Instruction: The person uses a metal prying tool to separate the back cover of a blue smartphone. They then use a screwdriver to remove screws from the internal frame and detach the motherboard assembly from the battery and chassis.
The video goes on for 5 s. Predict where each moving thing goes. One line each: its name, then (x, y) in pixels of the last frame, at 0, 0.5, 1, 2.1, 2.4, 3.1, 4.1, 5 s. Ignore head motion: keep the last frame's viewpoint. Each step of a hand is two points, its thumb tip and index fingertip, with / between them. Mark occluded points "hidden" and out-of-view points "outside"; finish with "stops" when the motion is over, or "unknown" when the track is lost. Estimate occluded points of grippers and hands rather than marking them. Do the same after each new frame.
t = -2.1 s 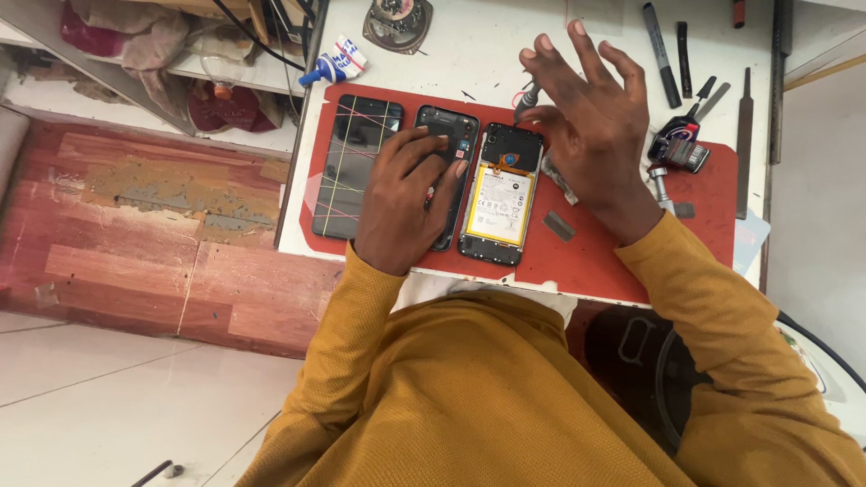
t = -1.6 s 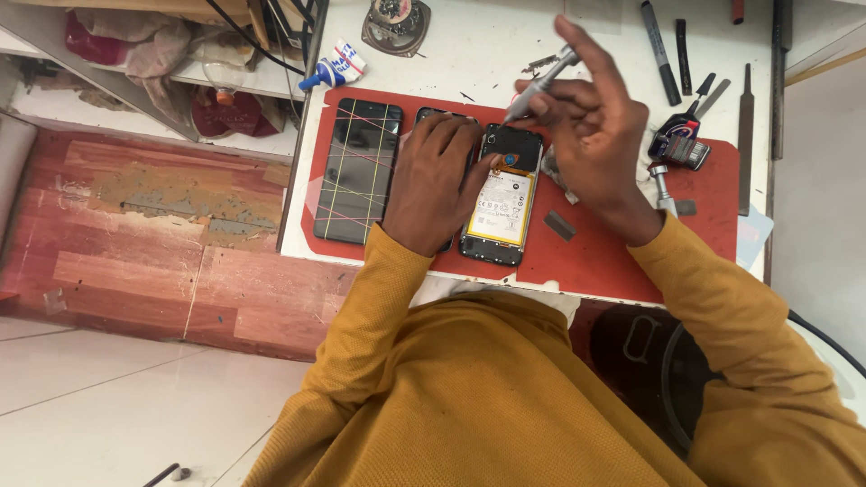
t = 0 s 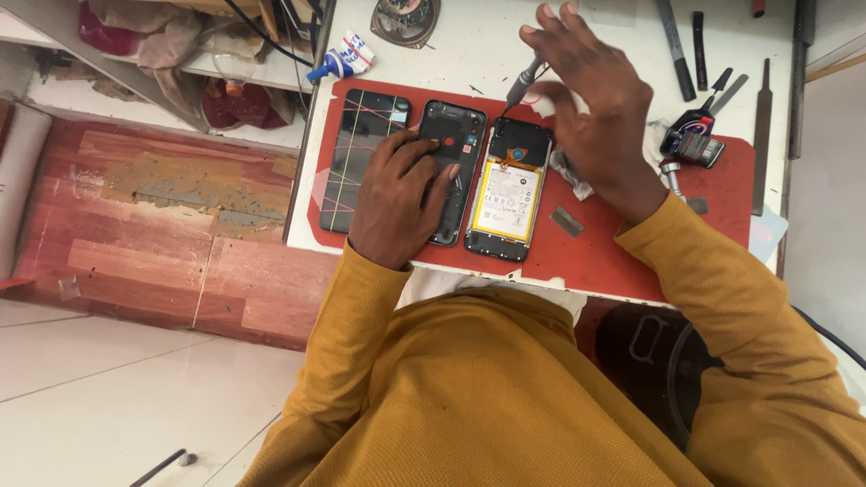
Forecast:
silver precision screwdriver: (526, 78) (539, 64) (565, 71) hidden hidden (570, 119) (616, 115) (611, 119)
black plastic motherboard cover: (521, 141) (521, 141) (521, 141) (508, 141) (511, 142) (518, 143) (555, 101) (549, 107)
left hand: (451, 173)/(435, 173) (458, 174)/(444, 168) (478, 174)/(463, 172) (468, 190)/(451, 184) (482, 189)/(469, 170) (491, 185)/(479, 166) (501, 160)/(501, 146) (498, 161)/(502, 147)
right hand: (541, 85)/(526, 35) (523, 85)/(551, 12) (556, 97)/(536, 59) (526, 168)/(550, 130) (530, 171)/(548, 125) (543, 141)/(541, 127) (593, 92)/(585, 99) (586, 98)/(579, 103)

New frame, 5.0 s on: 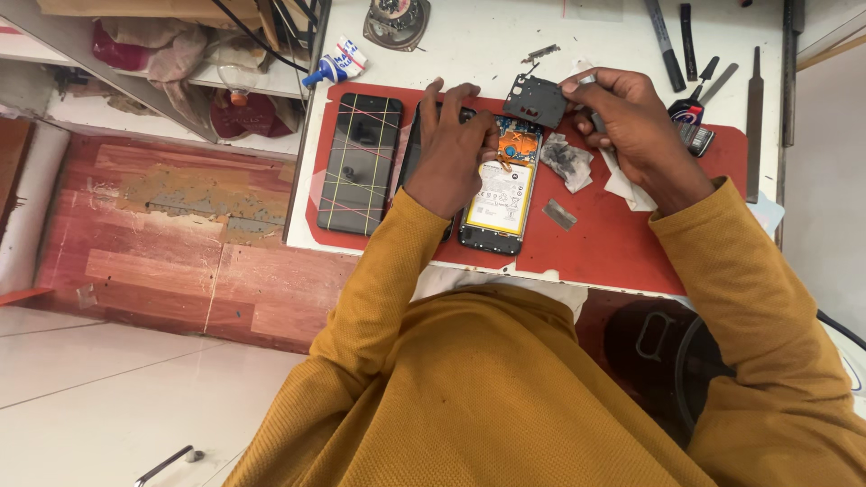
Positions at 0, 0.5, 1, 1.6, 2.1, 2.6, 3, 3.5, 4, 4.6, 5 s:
silver precision screwdriver: (594, 108) (593, 107) (524, 122) (523, 130) (587, 203) (559, 215) (534, 231) (536, 236) (537, 237) (572, 232) (546, 237)
black plastic motherboard cover: (536, 100) (534, 99) (468, 132) (438, 123) stops
blue fingerprint sensor with orange flex cable: (509, 153) hidden hidden (415, 182) hidden hidden hidden hidden hidden hidden (420, 198)
left hand: (487, 154)/(489, 140) (508, 153)/(506, 148) (422, 173)/(419, 159) (423, 239)/(411, 193) (479, 249)/(481, 213) (479, 257)/(474, 227) (480, 258)/(475, 228) (490, 262)/(477, 228) (501, 263)/(486, 237) (488, 236)/(487, 227) (421, 207)/(407, 213)
right hand: (568, 89)/(563, 94) (567, 89)/(561, 94) (496, 126)/(494, 128) (490, 133)/(496, 108) (551, 208)/(612, 153) (530, 219)/(591, 180) (509, 237)/(531, 208) (560, 221)/(541, 201) (544, 229)/(543, 207) (553, 236)/(603, 203) (540, 240)/(567, 205)

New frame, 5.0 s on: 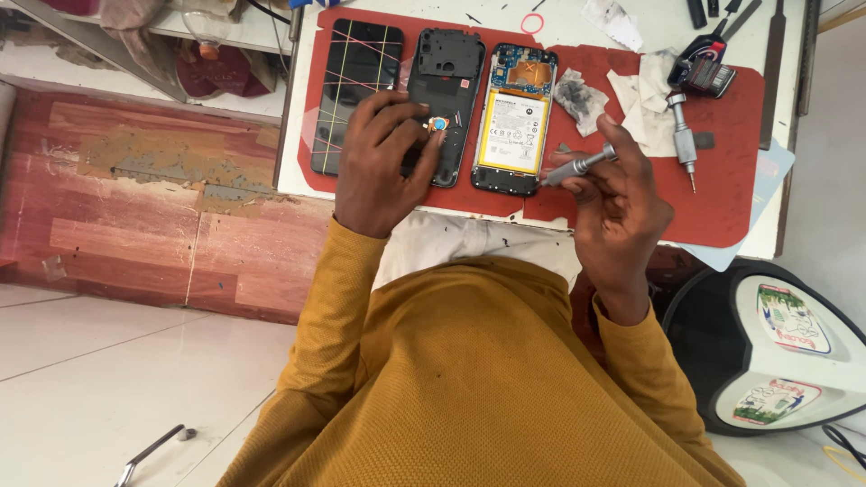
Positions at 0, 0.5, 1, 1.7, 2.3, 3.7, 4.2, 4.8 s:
silver precision screwdriver: (579, 165) (566, 167) (554, 184) (575, 174) (557, 165) (559, 167) (553, 154) (521, 154)
left hand: (437, 138)/(421, 144) (442, 135)/(426, 143) (441, 136)/(426, 140) (532, 206)/(522, 183) (437, 150)/(421, 156) (518, 202)/(507, 178) (439, 152)/(421, 156) (443, 149)/(419, 138)
right hand: (569, 171)/(607, 125) (546, 180)/(567, 155) (604, 167)/(563, 155) (568, 177)/(606, 127) (544, 171)/(582, 118) (552, 171)/(594, 118) (548, 156)/(583, 105) (543, 152)/(506, 115)

